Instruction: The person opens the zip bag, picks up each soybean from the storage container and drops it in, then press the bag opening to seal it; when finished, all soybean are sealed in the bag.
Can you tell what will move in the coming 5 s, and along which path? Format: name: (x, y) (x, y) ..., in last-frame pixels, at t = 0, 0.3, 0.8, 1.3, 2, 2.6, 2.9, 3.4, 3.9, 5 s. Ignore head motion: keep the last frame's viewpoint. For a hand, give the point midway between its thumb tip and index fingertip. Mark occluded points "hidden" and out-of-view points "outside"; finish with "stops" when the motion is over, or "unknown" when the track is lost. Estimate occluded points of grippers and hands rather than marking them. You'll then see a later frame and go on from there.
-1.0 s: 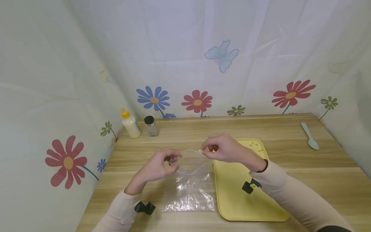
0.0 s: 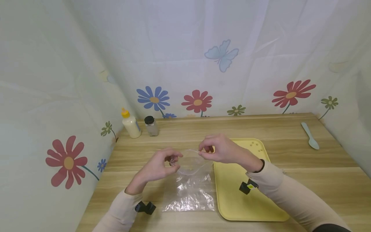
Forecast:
right hand: (196, 153) (196, 154) (201, 151) (207, 149) (215, 148) (218, 148) (220, 149) (221, 151) (221, 152) (220, 149)

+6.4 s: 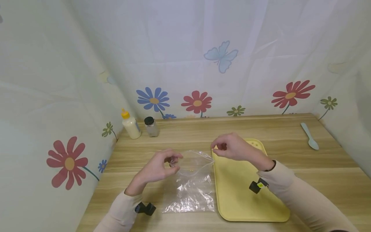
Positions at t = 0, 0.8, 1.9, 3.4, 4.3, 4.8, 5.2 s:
small yellow soybean: (212, 150) (201, 153) hidden hidden hidden hidden hidden
right hand: (208, 150) (199, 154) (203, 148) (219, 147) (222, 149) stops

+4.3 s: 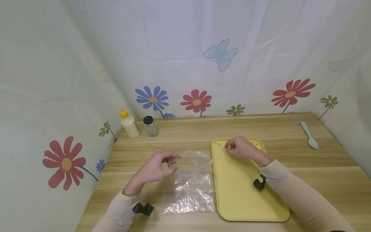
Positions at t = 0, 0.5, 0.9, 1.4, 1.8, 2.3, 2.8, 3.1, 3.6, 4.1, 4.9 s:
small yellow soybean: hidden hidden (226, 151) (225, 150) (225, 148) (222, 147) (219, 148) (217, 147) (211, 149) (207, 153) (202, 156)
right hand: (222, 148) (222, 150) (222, 150) (222, 149) (221, 147) (218, 147) (215, 148) (213, 147) (208, 149) (203, 153) (199, 157)

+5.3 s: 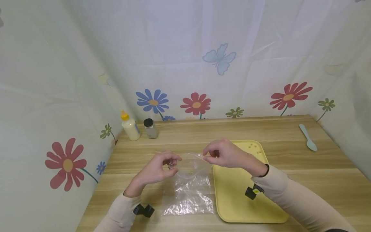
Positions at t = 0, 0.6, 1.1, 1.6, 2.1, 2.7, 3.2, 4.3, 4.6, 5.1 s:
right hand: (200, 158) (204, 152) (207, 148) (209, 146) (213, 145) stops

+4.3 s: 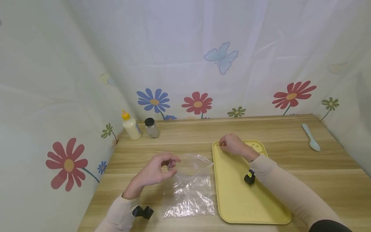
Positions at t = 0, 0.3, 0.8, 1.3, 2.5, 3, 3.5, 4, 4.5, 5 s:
small yellow soybean: (220, 146) (220, 146) (221, 146) (221, 145) (213, 145) (210, 147) (206, 150) (201, 154) (199, 155) hidden
right hand: (216, 146) (216, 146) (217, 145) (217, 145) (209, 145) (205, 147) (202, 151) (198, 155) stops

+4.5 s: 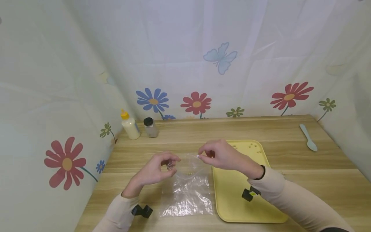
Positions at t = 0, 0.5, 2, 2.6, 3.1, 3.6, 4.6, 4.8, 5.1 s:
right hand: (195, 157) (196, 155) (206, 144) (209, 142) (211, 143) stops

